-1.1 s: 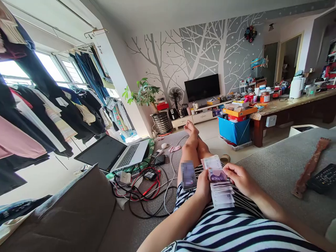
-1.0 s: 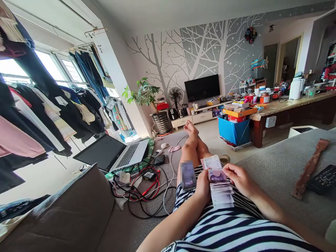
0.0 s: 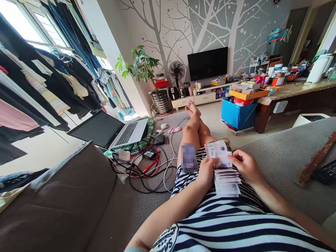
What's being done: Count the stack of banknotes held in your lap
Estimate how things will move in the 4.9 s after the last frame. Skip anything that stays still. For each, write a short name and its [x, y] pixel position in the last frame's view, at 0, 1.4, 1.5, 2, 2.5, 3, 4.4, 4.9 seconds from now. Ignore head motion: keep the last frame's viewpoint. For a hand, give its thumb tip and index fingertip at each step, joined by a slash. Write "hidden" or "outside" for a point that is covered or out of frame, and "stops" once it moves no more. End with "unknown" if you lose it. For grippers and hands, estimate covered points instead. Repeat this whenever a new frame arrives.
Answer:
right hand: [227, 155]/[232, 162] [229, 157]/[229, 163] [229, 157]/[228, 162] [229, 157]/[228, 163] [231, 157]/[229, 165] [227, 156]/[231, 164] [229, 157]/[229, 164] [235, 156]/[230, 167]

